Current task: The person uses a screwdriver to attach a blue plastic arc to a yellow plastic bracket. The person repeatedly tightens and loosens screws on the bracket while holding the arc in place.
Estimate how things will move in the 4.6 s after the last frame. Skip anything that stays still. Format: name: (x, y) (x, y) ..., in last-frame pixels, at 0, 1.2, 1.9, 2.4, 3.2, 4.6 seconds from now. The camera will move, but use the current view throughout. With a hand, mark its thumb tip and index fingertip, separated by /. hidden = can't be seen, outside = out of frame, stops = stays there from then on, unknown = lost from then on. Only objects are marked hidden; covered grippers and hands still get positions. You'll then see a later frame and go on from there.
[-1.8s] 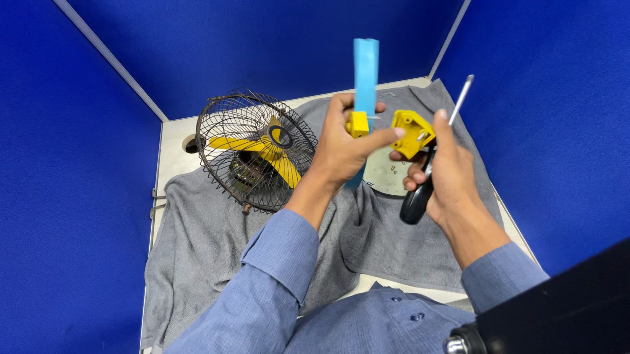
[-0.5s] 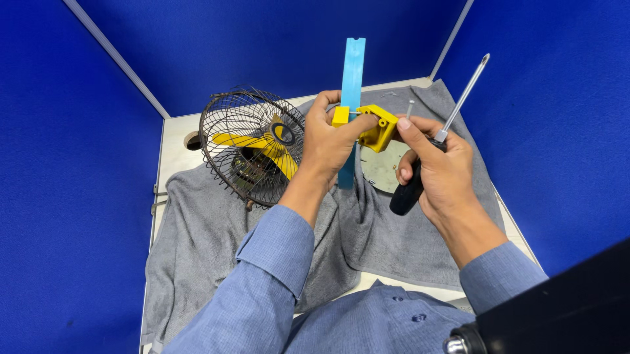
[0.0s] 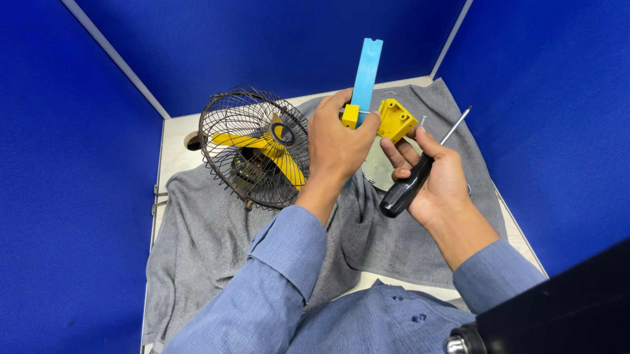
blue plastic arc: (360, 106) (350, 107) (335, 159) (342, 153) (379, 63) (382, 197)
yellow bracket half with screws: (350, 116) (339, 117) (320, 118) (332, 131) (357, 107) (338, 132)
yellow bracket mating half: (396, 120) (375, 134) (357, 130) (358, 131) (374, 111) (353, 140)
black-handled screwdriver: (421, 167) (404, 168) (400, 171) (390, 147) (411, 131) (393, 156)
small silver screw: (421, 123) (392, 125) (391, 162) (379, 135) (399, 123) hidden
left hand: (373, 112)/(358, 94) (384, 119)/(359, 108) (353, 109)/(341, 104) (327, 93)/(348, 111) (384, 128)/(367, 70) (357, 131)/(347, 124)
right hand: (423, 131)/(405, 127) (395, 138)/(384, 138) (385, 137)/(377, 152) (358, 136)/(352, 126) (373, 138)/(376, 97) (367, 125)/(369, 145)

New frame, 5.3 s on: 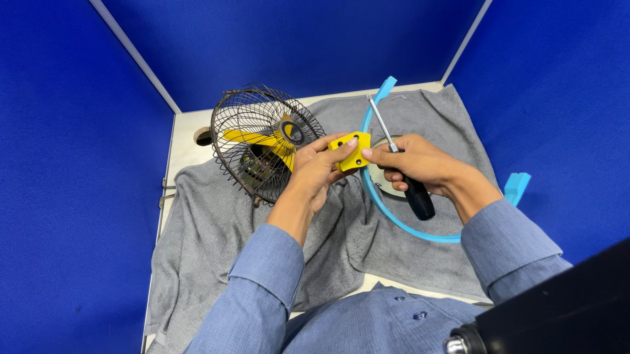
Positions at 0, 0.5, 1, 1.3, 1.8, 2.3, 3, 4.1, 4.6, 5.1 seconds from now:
blue plastic arc: (392, 218) (410, 208) (411, 202) (403, 204) (385, 213) (477, 202) (387, 264) (397, 234) (401, 234) (390, 209)
yellow bracket half with screws: (340, 144) (341, 130) (347, 126) (349, 130) (347, 140) (339, 172) (344, 224) (358, 185) (360, 159) (335, 132)
yellow bracket mating half: (352, 151) (346, 148) (355, 144) (360, 145) (364, 152) (350, 183) (347, 241) (364, 194) (372, 168) (353, 136)
black-handled screwdriver: (400, 160) (404, 146) (404, 144) (409, 141) (408, 151) (393, 183) (381, 238) (403, 202) (412, 185) (409, 168)
left hand: (353, 142)/(353, 137) (344, 144)/(347, 122) (368, 148)/(363, 123) (381, 149)/(374, 123) (382, 153)/(365, 136) (355, 176)/(353, 162) (360, 222)/(340, 224) (378, 206)/(367, 178) (375, 179)/(366, 164) (353, 135)/(344, 135)
right hand: (366, 153)/(378, 169) (362, 162)/(368, 140) (365, 157)/(390, 159) (377, 159)/(386, 157) (377, 162)/(374, 162) (359, 202)/(365, 189) (354, 236)/(360, 245) (374, 212)/(372, 198) (382, 182)/(374, 178) (384, 153)/(371, 151)

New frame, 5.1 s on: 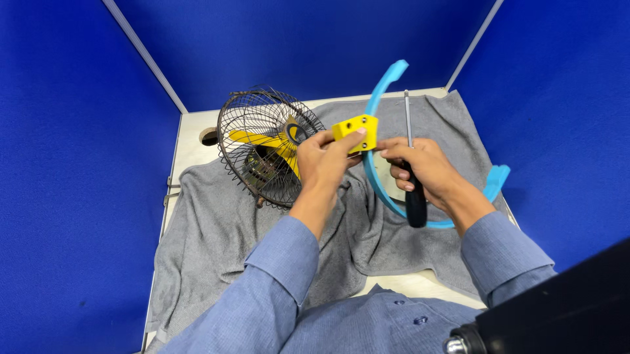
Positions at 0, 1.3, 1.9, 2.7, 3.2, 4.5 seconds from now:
blue plastic arc: (392, 206) (379, 128) (313, 117) (289, 94) (303, 97) (266, 104)
yellow bracket half with screws: (341, 130) (348, 135) (375, 151) (358, 137) (356, 146) (340, 143)
yellow bracket mating half: (358, 134) (354, 144) (373, 170) (351, 157) (350, 165) (335, 162)
black-handled screwdriver: (411, 167) (430, 171) (464, 182) (418, 156) (411, 162) (411, 215)
small silver screw: hidden (422, 150) (455, 140) (368, 150) hidden hidden
left hand: (358, 133)/(349, 133) (333, 129)/(335, 138) (381, 160)/(369, 146) (354, 154)/(345, 117) (360, 160)/(349, 126) (341, 151)/(332, 130)
right hand: (388, 152)/(375, 150) (430, 131)/(424, 131) (471, 134)/(469, 146) (376, 153)/(380, 140) (373, 164)/(372, 155) (395, 208)/(396, 206)

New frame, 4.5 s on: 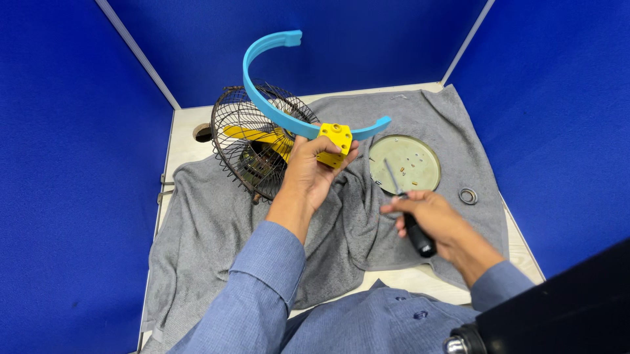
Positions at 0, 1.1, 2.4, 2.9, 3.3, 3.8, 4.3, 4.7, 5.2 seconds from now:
blue plastic arc: (259, 102) (267, 102) (279, 98) (289, 95) (290, 95) (303, 99) (302, 100) (304, 99) (299, 87)
yellow bracket half with screws: (335, 141) (346, 149) (337, 153) (340, 159) (340, 159) (337, 162) (337, 154) (336, 156) (331, 137)
yellow bracket mating half: (330, 159) (343, 167) (323, 154) (324, 157) (324, 156) (322, 158) (322, 151) (320, 153) (314, 134)
black-handled screwdriver: (408, 211) (414, 170) (407, 180) (398, 173) (397, 171) (390, 174) (390, 183) (396, 183) (380, 166)
left hand: (336, 148)/(326, 127) (347, 152)/(336, 135) (338, 161)/(324, 136) (341, 163)/(331, 138) (341, 162)/(331, 138) (338, 167)/(332, 141) (339, 162)/(331, 133) (339, 164)/(329, 139) (335, 141)/(323, 120)
right hand: (391, 205)/(392, 203) (423, 187)/(416, 165) (421, 187)/(416, 178) (411, 183)/(408, 168) (414, 190)/(406, 164) (403, 186)/(402, 167) (410, 186)/(394, 182) (422, 175)/(399, 190) (388, 182)/(384, 188)

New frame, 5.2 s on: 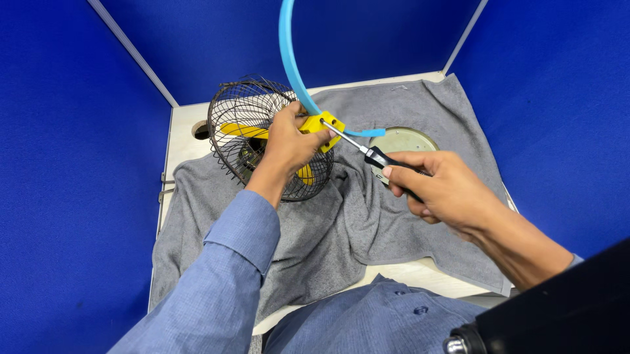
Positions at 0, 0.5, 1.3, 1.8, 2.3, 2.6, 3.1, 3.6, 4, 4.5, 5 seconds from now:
blue plastic arc: (293, 77) (290, 85) (305, 83) (327, 100) (336, 126) (334, 128) (332, 129) (331, 127) (337, 125) stops
yellow bracket half with screws: (328, 128) (331, 158) (339, 160) (336, 175) (342, 189) stops
yellow bracket mating half: (310, 126) (317, 154) (324, 155) (323, 166) (331, 179) stops
black-handled screwdriver: (377, 157) (387, 154) (388, 152) (381, 166) (383, 178) (386, 181) (383, 181) (387, 176) (391, 171) (400, 175) (398, 180)
left hand: (331, 132)/(319, 110) (333, 158)/(327, 143) (342, 161)/(333, 143) (338, 178)/(325, 159) (343, 190)/(328, 172) (344, 191)/(327, 173) (342, 193)/(327, 173) (341, 193)/(328, 175) (346, 192)/(336, 171) (349, 194)/(339, 178) (349, 195)/(337, 177)
right hand: (386, 173)/(382, 180) (400, 170)/(397, 150) (408, 167)/(407, 150) (394, 181)/(382, 158) (387, 187)/(391, 181) (396, 188)/(390, 177) (391, 191)/(390, 171) (415, 187)/(388, 170) (401, 172)/(414, 158) (417, 188)/(422, 157) (414, 181)/(423, 158)

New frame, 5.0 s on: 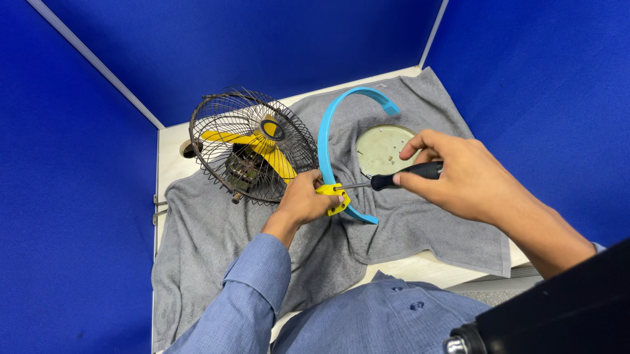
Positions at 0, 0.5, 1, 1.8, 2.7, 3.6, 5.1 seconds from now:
blue plastic arc: (324, 132) (320, 132) (307, 110) (313, 113) stops
yellow bracket half with screws: (337, 198) (335, 198) (327, 184) (321, 180) stops
yellow bracket mating half: (323, 190) (321, 192) (313, 180) stops
black-handled screwdriver: (384, 181) (383, 180) (387, 184) (377, 193) (381, 192) (385, 192) (386, 194)
left hand: (341, 201)/(328, 184) (339, 200)/(326, 185) (333, 186)/(316, 170) (327, 184)/(305, 159) stops
right hand: (400, 180)/(406, 156) (392, 187)/(409, 168) (402, 203)/(415, 176) (391, 193)/(397, 206) (399, 192)/(400, 187) (413, 191)/(407, 181) (412, 193)/(404, 188)

